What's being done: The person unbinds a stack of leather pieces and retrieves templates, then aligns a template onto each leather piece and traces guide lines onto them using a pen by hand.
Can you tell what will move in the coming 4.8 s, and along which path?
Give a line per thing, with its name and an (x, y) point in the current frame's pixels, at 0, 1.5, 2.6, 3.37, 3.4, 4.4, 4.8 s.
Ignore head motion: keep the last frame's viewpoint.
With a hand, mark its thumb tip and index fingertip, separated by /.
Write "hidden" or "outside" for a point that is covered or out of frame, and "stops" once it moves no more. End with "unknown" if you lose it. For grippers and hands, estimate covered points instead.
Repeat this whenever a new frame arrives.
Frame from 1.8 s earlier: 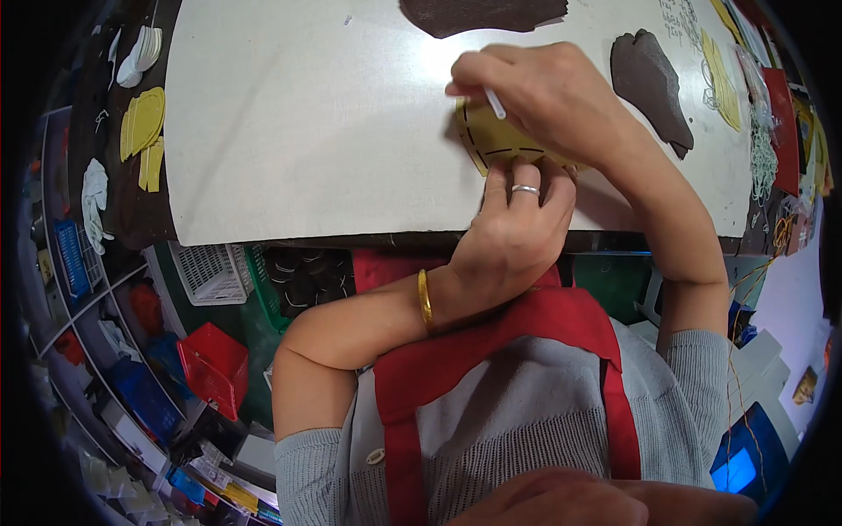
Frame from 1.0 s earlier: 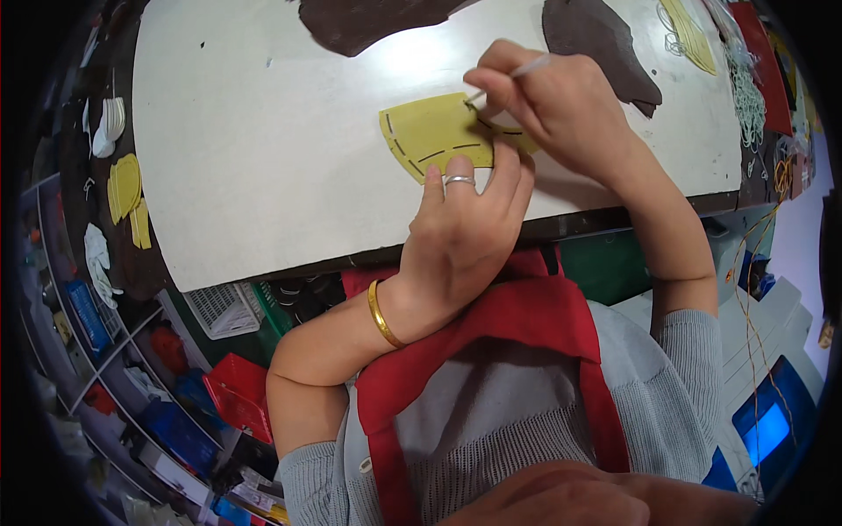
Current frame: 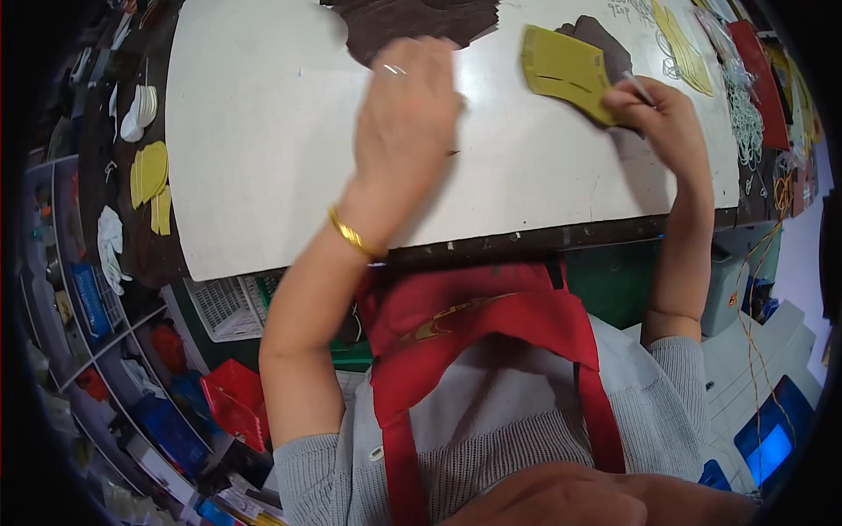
yellow slotted template: (568, 71) (474, 143) (466, 146) (523, 95) (551, 75) (465, 149) (470, 148)
white marking pen: (638, 88) (566, 107) (528, 102) (602, 117) (630, 99) (562, 119) (597, 109)
brown leather piece: (601, 121) (588, 60) (588, 60) (588, 60) (588, 60) hidden hidden
brown leather piece: (408, 26) hidden hidden (556, 146) (577, 130) (589, 65) (589, 65)
left hand: (459, 91)/(450, 80) (500, 204)/(504, 163) (520, 204)/(522, 167) (469, 134)/(479, 109) (455, 114)/(457, 94) (453, 202)/(468, 170) (474, 206)/(499, 164)
right hand: (607, 106)/(602, 102) (522, 109)/(519, 97) (490, 108)/(510, 106) (567, 133)/(569, 120) (596, 114)/(594, 107) (539, 135)/(537, 125) (566, 110)/(569, 99)

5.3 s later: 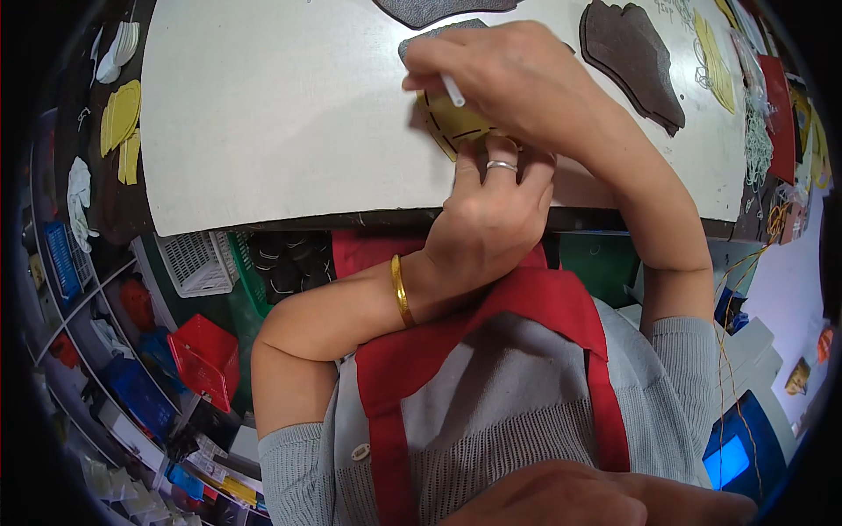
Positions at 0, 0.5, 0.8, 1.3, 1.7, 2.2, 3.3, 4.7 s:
yellow slotted template: (471, 121) (480, 112) (469, 113) (484, 112) (618, 57) (486, 116) (461, 111) (473, 117)
white marking pen: (450, 87) (581, 118) (554, 81) (639, 86) (696, 95) (578, 130) (532, 94) (559, 80)
brown leather piece: hidden hidden hidden hidden (662, 120) (636, 58) stops
brown leather piece: (454, 32) (454, 32) (454, 32) (454, 32) (491, 52) (491, 152) hidden hidden
left hand: (529, 195)/(527, 148) (533, 193)/(529, 151) (530, 184)/(530, 144) (518, 168)/(541, 137) (478, 123)/(488, 93) (459, 173)/(475, 144) (518, 196)/(517, 151) (530, 185)/(526, 155)
right hand: (431, 109)/(428, 94) (535, 116)/(546, 101) (515, 78)/(533, 81) (595, 90)/(597, 94) (652, 96)/(647, 90) (552, 125)/(550, 119) (492, 115)/(485, 106) (515, 82)/(530, 83)

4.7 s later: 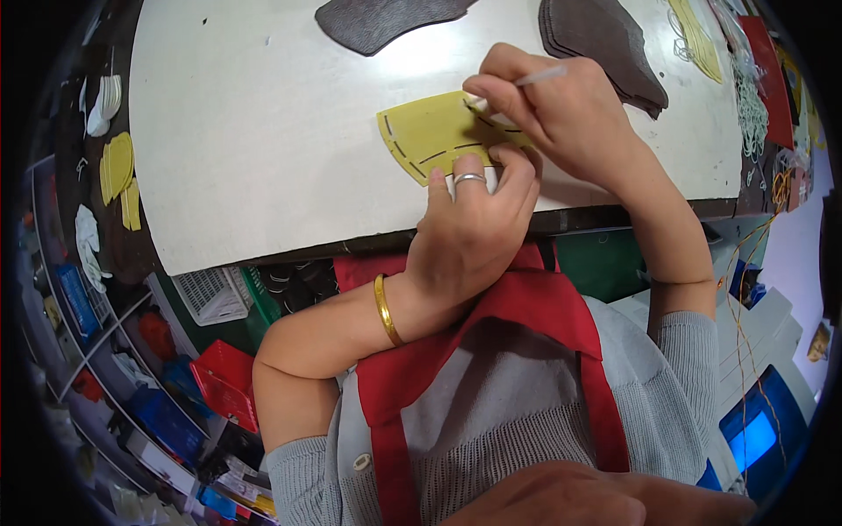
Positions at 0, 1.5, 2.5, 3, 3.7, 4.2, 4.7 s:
yellow slotted template: (442, 133) (611, 16) (456, 131) (454, 133) (441, 134) stops
white marking pen: (520, 83) (684, 71) (543, 131) (574, 141) (411, 107) (540, 150) (560, 118)
brown leather piece: (385, 18) (403, 22) (477, 171) hidden hidden hidden hidden
left hand: (508, 193)/(500, 164) (393, 85)/(401, 52) (440, 197)/(453, 167) (449, 192)/(484, 154) (508, 214)/(509, 163) (504, 208)/(509, 164) (504, 194)/(506, 166)
right hand: (472, 94)/(492, 90) (653, 62)/(647, 53) (523, 133)/(517, 122) (549, 138)/(555, 120) (404, 125)/(390, 107) (485, 150)/(507, 141) (508, 116)/(521, 107)

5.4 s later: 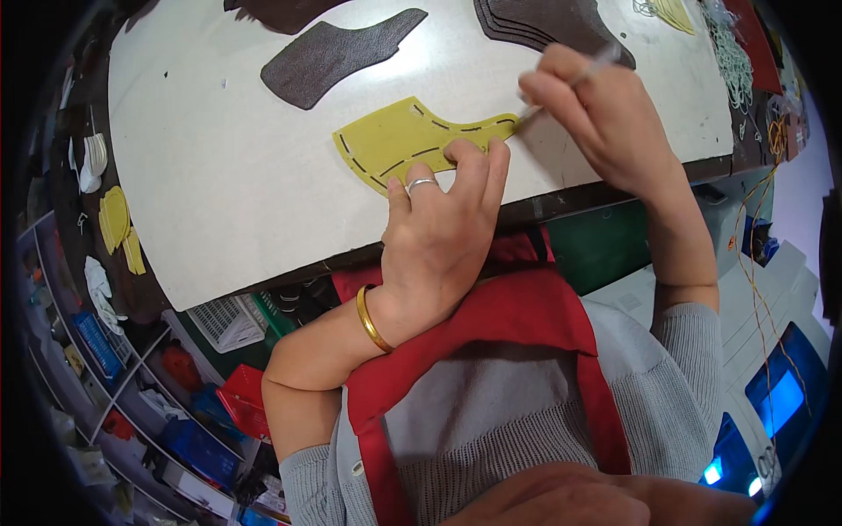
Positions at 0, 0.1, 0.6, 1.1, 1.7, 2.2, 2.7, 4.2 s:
yellow slotted template: (410, 141) (415, 138) (554, 9) (399, 138) (403, 138) (397, 139) (390, 139) (512, 28)
white marking pen: (568, 84) (523, 65) (631, 34) (490, 111) (526, 96) (459, 96) (410, 127) (565, 13)
brown leather piece: hidden hidden (549, 44) (551, 12) (551, 12) (551, 12) (551, 12) hidden
brown leather piece: (333, 58) (333, 58) (343, 52) (427, 173) hidden hidden hidden outside
left hand: (455, 188)/(486, 143) (457, 184)/(484, 143) (370, 109)/(361, 80) (384, 197)/(388, 175) (398, 198)/(411, 160) (458, 198)/(446, 158) (488, 210)/(467, 165) (396, 58)/(394, 40)
right hand: (516, 86)/(538, 87) (497, 85)/(503, 78) (614, 34)/(608, 26) (462, 125)/(460, 112) (504, 119)/(503, 103) (405, 128)/(416, 126) (353, 178)/(374, 148) (570, 51)/(570, 43)

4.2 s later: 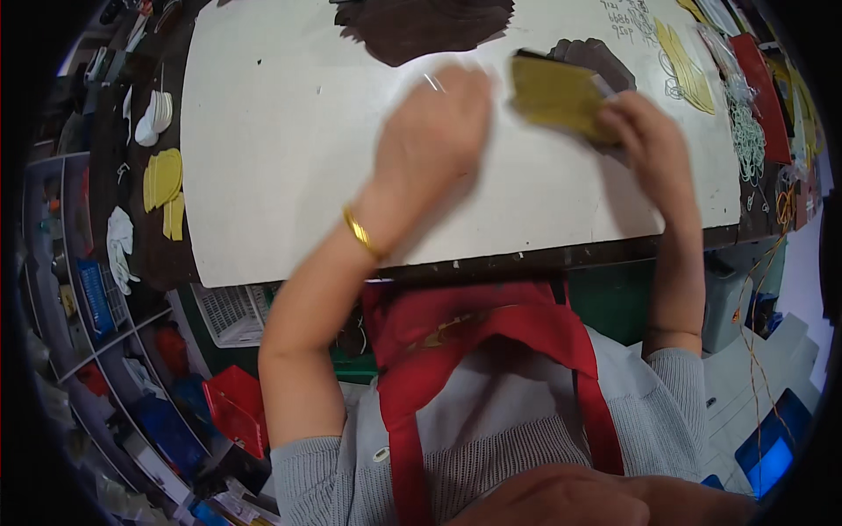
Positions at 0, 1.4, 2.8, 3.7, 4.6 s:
yellow slotted template: (563, 97) (472, 171) (470, 171) (468, 173) (498, 158)
white marking pen: (606, 89) (564, 143) (546, 119) (592, 158) (572, 146)
brown leather piece: (539, 57) (595, 90) (595, 90) (595, 90) hidden
brown leather piece: hidden (446, 89) (446, 89) (446, 89) (463, 185)
left hand: (473, 107)/(476, 92) (467, 220)/(493, 186) (523, 224)/(513, 198) (514, 220)/(519, 193) (464, 218)/(469, 203)
right hand: (606, 122)/(607, 115) (552, 161)/(556, 149) (496, 136)/(506, 138) (559, 154)/(577, 150) (564, 154)/(558, 150)

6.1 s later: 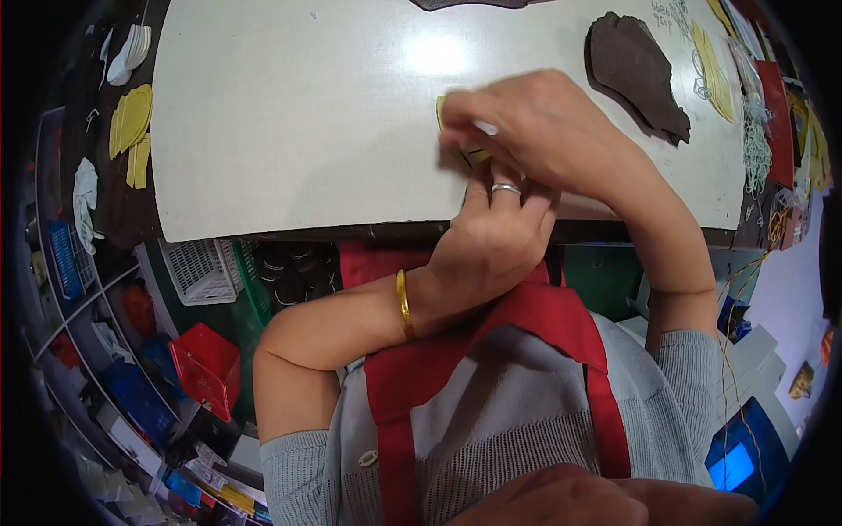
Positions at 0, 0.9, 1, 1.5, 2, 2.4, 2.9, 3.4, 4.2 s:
yellow slotted template: (476, 153) (492, 131) (491, 130) (494, 128) (579, 79) (493, 124) (495, 123) (463, 123) (488, 127)
white marking pen: (484, 128) (580, 123) (610, 141) (537, 130) (674, 126) (576, 126) (598, 127) (533, 109) (600, 122)
brown leather piece: hidden hidden hidden hidden (504, 120) (513, 164) hidden hidden hidden
left hand: (535, 218)/(532, 174) (535, 194)/(533, 176) (531, 188)/(535, 170) (523, 171)/(529, 158) (470, 158)/(488, 132) (468, 179)/(482, 154) (473, 179)/(503, 148) (529, 210)/(532, 166) (537, 204)/(535, 163)
right hand: (453, 121)/(463, 117) (545, 117)/(563, 115) (574, 130)/(593, 129) (565, 136)/(568, 127) (641, 113)/(632, 104) (551, 132)/(548, 123) (581, 138)/(584, 128) (494, 124)/(507, 121) (523, 138)/(547, 125)

